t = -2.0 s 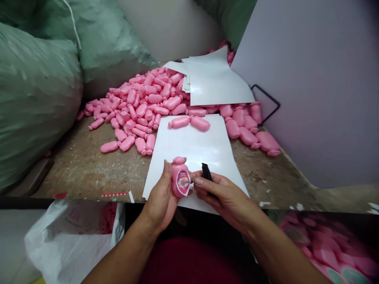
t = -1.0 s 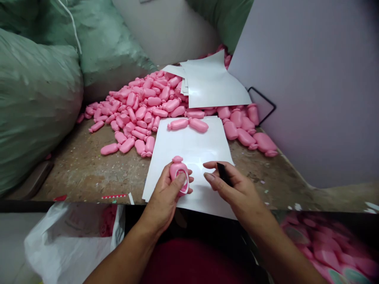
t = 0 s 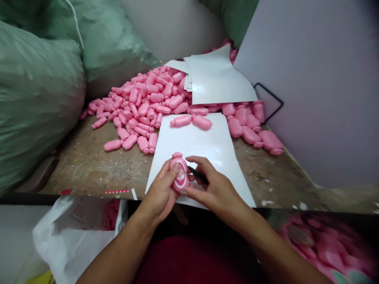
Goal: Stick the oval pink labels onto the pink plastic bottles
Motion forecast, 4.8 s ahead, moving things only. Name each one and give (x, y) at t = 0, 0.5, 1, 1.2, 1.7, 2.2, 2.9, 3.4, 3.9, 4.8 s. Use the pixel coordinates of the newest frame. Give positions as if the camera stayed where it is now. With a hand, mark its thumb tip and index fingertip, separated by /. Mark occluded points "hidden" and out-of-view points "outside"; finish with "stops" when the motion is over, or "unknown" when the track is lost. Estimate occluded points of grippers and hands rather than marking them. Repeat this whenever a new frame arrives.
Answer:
black craft knife: (198, 175) (221, 170) (235, 179) (209, 187) (228, 211) (245, 196) hidden (255, 23) (240, 81) (216, 176)
pink plastic bottle: (113, 145) (113, 145) (116, 144) (154, 155) (173, 160) (126, 163) (132, 177) (133, 176) (133, 175) (182, 158)
empty white backing sheet: (197, 154) (197, 154) (197, 154) (197, 154) (199, 158) (198, 154) (268, 26) (224, 12) (211, 68) (197, 68)
left hand: (182, 163)/(184, 158) (102, 177)/(104, 172) (123, 147)/(121, 143) (162, 157)/(157, 151) (182, 159)/(175, 151) (132, 160)/(128, 155) (139, 174)/(134, 165) unknown
right hand: (181, 186)/(185, 164) (204, 171)/(205, 163) (220, 176)/(216, 173) (206, 200)/(196, 186) (226, 206)/(212, 195) (224, 193)/(224, 194) unknown

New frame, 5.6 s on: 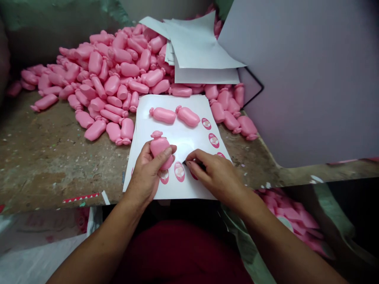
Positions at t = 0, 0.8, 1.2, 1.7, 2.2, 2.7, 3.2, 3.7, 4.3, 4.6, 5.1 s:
black craft knife: (196, 163) hidden hidden hidden hidden (201, 153) (195, 149) (183, 171) (181, 164) stops
pink plastic bottle: (161, 151) (171, 160) (179, 169) (180, 170) (180, 169) (171, 183) hidden hidden hidden hidden hidden
oval pink label: (179, 171) (188, 173) (183, 178) (184, 177) (183, 174) (171, 184) hidden hidden hidden hidden hidden
pink plastic bottle: (95, 129) (95, 129) (95, 129) (95, 129) (95, 129) (95, 129) (95, 129) (109, 137) (151, 157) stops
left hand: (173, 146)/(164, 141) (171, 143)/(176, 143) (157, 144)/(186, 149) (164, 145)/(186, 149) (199, 181)/(190, 155) (176, 185)/(176, 168) (74, 188)/(76, 172) (122, 143)/(119, 132) (152, 147)/(153, 147) stops
right hand: (190, 162)/(187, 165) (190, 159)/(204, 167) (184, 166)/(197, 173) (185, 166)/(196, 172) (189, 160)/(195, 166) (178, 159)/(191, 148) (194, 152)/(192, 152) (180, 170)/(175, 171) (178, 162)/(179, 165) stops

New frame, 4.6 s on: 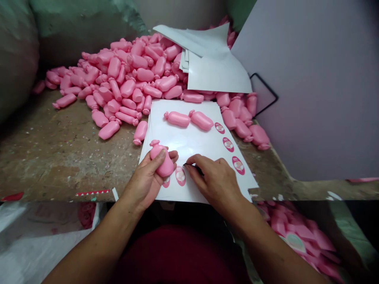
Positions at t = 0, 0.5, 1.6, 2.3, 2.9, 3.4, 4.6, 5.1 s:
black craft knife: (194, 166) (193, 168) (192, 168) (196, 168) (194, 168) (193, 169) hidden (239, 173)
pink plastic bottle: (162, 159) (162, 159) (159, 159) (158, 159) (157, 157) (158, 158) (165, 163) (170, 171)
oval pink label: (181, 176) (181, 176) (181, 176) (181, 176) (181, 176) (181, 176) (198, 181) (202, 183)
left hand: (166, 149)/(165, 148) (165, 150)/(166, 148) (163, 151)/(164, 146) (162, 150)/(163, 146) (163, 150)/(163, 146) (164, 150)/(164, 146) (191, 166)/(174, 149) (202, 180)/(183, 159)
right hand: (187, 165)/(187, 167) (189, 166)/(189, 168) (187, 166)/(186, 168) (187, 165)/(187, 166) (189, 167)/(189, 168) (189, 166)/(189, 168) (199, 169)/(209, 176) (210, 174)/(212, 168)

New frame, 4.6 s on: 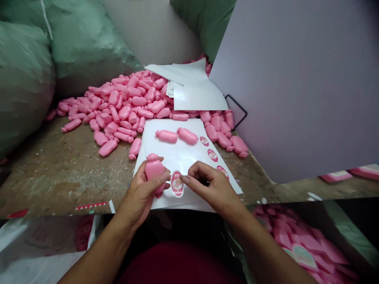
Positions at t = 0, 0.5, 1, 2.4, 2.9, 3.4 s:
black craft knife: hidden (209, 176) (210, 179) (233, 187) hidden hidden
pink plastic bottle: (155, 173) (159, 179) (160, 184) (171, 182) stops
oval pink label: (177, 184) (179, 185) (180, 191) (203, 183) (220, 182) (242, 180)
left hand: (171, 172)/(161, 160) (181, 184)/(168, 168) (181, 186)/(167, 172) (193, 184)/(174, 165) (172, 171)/(171, 168) (160, 164)/(170, 164)
right hand: (181, 175)/(190, 181) (187, 178)/(191, 174) (196, 176)/(188, 172) (209, 181)/(208, 188) unknown

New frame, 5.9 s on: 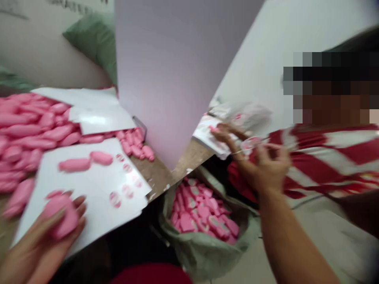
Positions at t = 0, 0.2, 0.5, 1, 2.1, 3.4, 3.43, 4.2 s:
pink plastic bottle: (60, 215) (79, 210) (59, 222) (63, 220) stops
oval pink label: hidden (178, 166) (58, 239) (60, 226) (65, 224) stops
left hand: (77, 205)/(74, 191) (70, 199)/(80, 192) (30, 208)/(68, 198) (37, 210)/(67, 197) (36, 209)/(69, 195) (36, 207)/(72, 196) (35, 206)/(72, 196) (79, 230)/(74, 199)

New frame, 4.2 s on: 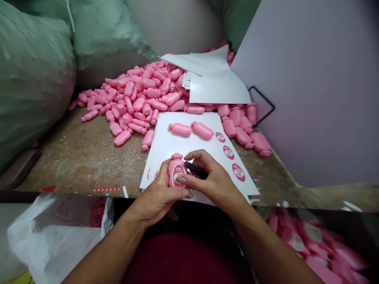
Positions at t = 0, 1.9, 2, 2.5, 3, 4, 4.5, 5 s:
black craft knife: (196, 170) (232, 165) (230, 166) (219, 176) (216, 174) (216, 173) hidden hidden
pink plastic bottle: (148, 139) (127, 134) (134, 135) (192, 179) (195, 195) (175, 163) (173, 162) (184, 176)
oval pink label: (205, 176) (205, 176) (205, 176) (205, 176) (205, 176) (202, 176) (212, 171) (188, 184)
left hand: (195, 191)/(183, 158) (131, 134)/(131, 135) (130, 135)/(135, 137) (191, 186)/(200, 171) (188, 197)/(206, 183) (189, 159)/(183, 155) (189, 159)/(181, 155) (171, 151)/(194, 162)
right hand: (181, 172)/(187, 161) (234, 167)/(229, 167) (228, 168)/(223, 166) (212, 173)/(211, 173) (210, 171)/(211, 173) (210, 170)/(210, 172) (216, 163)/(228, 174) (191, 172)/(203, 182)

